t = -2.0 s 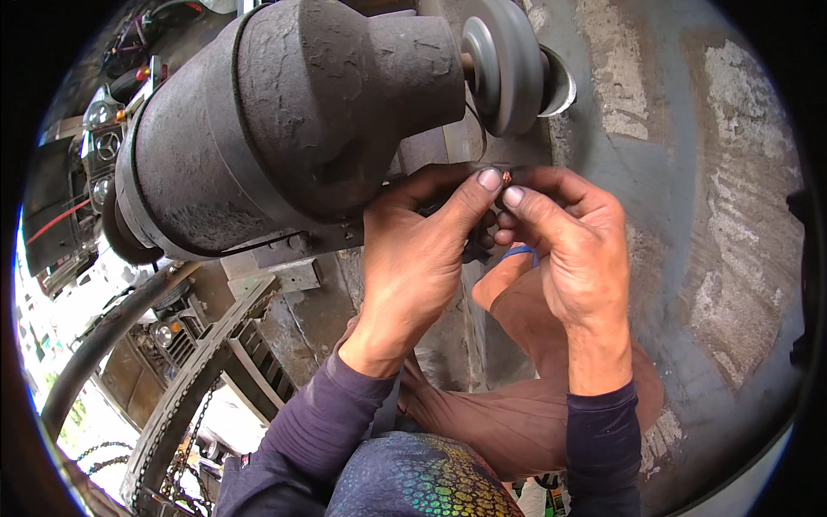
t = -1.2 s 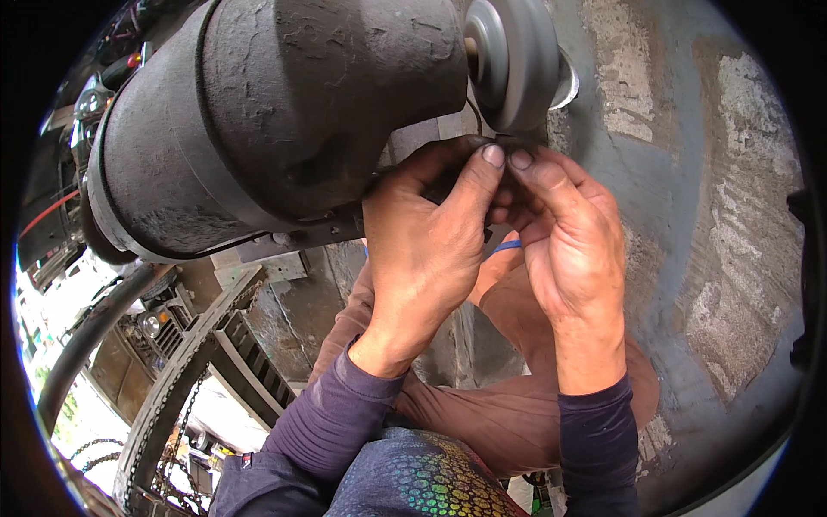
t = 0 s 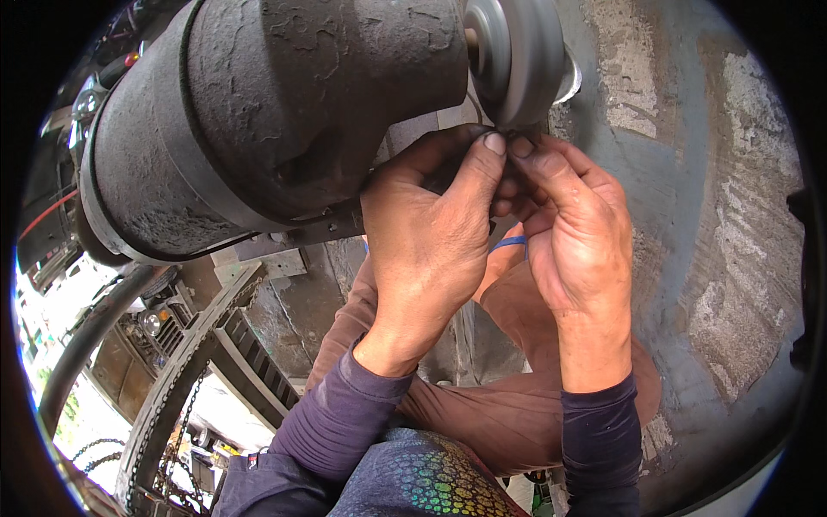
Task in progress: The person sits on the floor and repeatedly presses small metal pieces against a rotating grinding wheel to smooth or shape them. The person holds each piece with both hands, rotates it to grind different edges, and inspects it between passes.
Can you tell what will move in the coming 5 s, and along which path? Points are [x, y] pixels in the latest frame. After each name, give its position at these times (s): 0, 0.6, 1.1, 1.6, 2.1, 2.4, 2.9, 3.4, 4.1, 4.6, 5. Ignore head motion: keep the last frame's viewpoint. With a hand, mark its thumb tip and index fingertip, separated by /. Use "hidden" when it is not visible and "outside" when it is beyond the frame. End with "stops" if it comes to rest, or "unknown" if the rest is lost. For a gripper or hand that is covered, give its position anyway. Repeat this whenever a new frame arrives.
small carbon brush with copper lead: [507, 134] [500, 134] [491, 135] [494, 133] [501, 133] [502, 135] [504, 134] [502, 136] [492, 135] stops
left hand: [498, 134]/[505, 147] [492, 136]/[498, 144] [479, 139]/[489, 146] [483, 137]/[491, 143] [494, 135]/[496, 138] [497, 137]/[500, 139] [497, 137]/[497, 137] [495, 137]/[490, 134] [481, 141]/[481, 140] stops
right hand: [533, 140]/[509, 137] [522, 140]/[502, 138] [510, 140]/[491, 139] [514, 140]/[493, 138] [525, 140]/[503, 138] [527, 142]/[504, 138] [533, 143]/[508, 136] [530, 142]/[504, 137] [514, 143]/[491, 132] [501, 144]/[483, 135] [509, 140]/[487, 136]

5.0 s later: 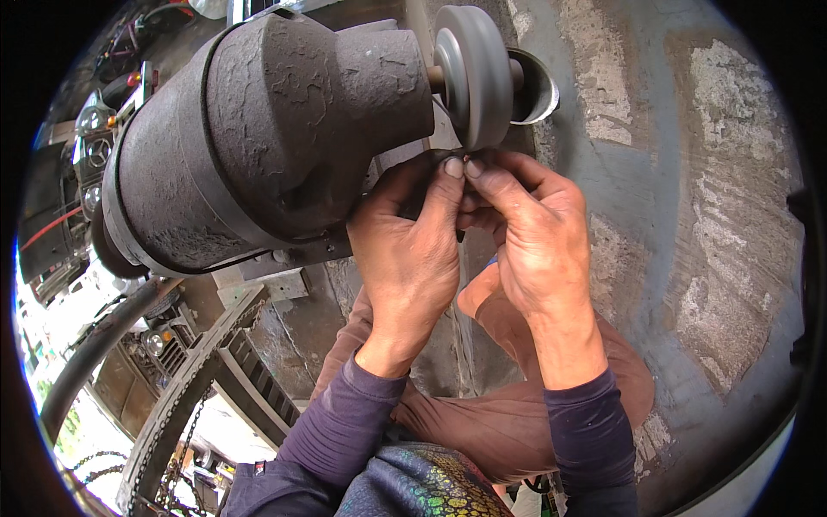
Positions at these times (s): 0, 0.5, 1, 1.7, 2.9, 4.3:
small carbon brush with copper lead: [464, 156] [470, 156] [477, 158] [470, 157] [471, 157] [437, 288]
left hand: [455, 163]/[460, 164] [462, 162]/[468, 161] [467, 160]/[471, 162] [464, 161]/[472, 163] [464, 160]/[469, 161] [376, 229]/[422, 244]
right hand: [481, 162]/[463, 159] [487, 161]/[472, 156] [495, 165]/[477, 154] [490, 160]/[471, 158] [486, 162]/[471, 154] [457, 305]/[458, 287]

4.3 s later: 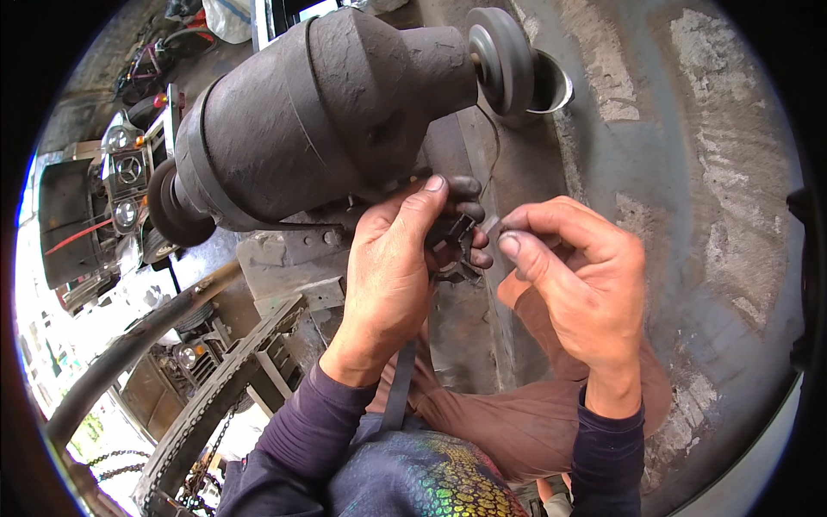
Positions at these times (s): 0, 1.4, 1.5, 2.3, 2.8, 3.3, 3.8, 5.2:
small carbon brush with copper lead: [491, 226] [476, 266] [475, 266] [471, 253] [473, 239] [502, 195] [523, 150] [519, 130]
black ring-shaped brush holder: [455, 243] [460, 287] [460, 287] [460, 278] [462, 265] [465, 243] [499, 199] hidden
left hand: [436, 177]/[473, 195] [445, 260]/[478, 231] [444, 256]/[479, 228] [438, 228]/[481, 216] [450, 224]/[480, 219] [496, 199]/[493, 200] [514, 148]/[516, 157] [508, 127]/[515, 139]
right hand: [509, 240]/[509, 224] [495, 282]/[501, 278] [496, 281]/[502, 276] [503, 273]/[511, 268] [494, 248]/[504, 249] [519, 201]/[516, 206] [537, 156]/[528, 155] [534, 136]/[522, 138]

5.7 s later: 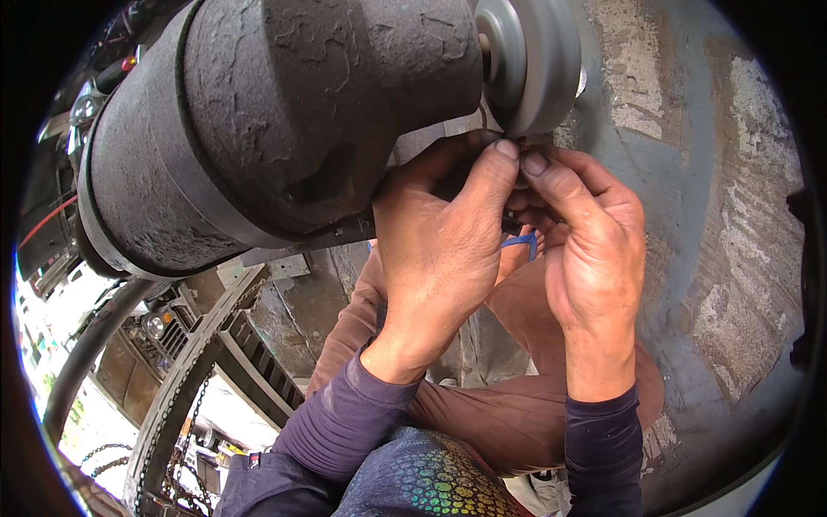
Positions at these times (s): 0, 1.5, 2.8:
small carbon brush with copper lead: [519, 145] [504, 141] [516, 193]
black ring-shaped brush holder: hidden [489, 216] [473, 246]
left hand: [507, 143]/[515, 156] [491, 144]/[499, 148] [502, 187]/[503, 199]
right hand: [540, 157]/[522, 152] [519, 155]/[507, 154] [542, 212]/[540, 184]

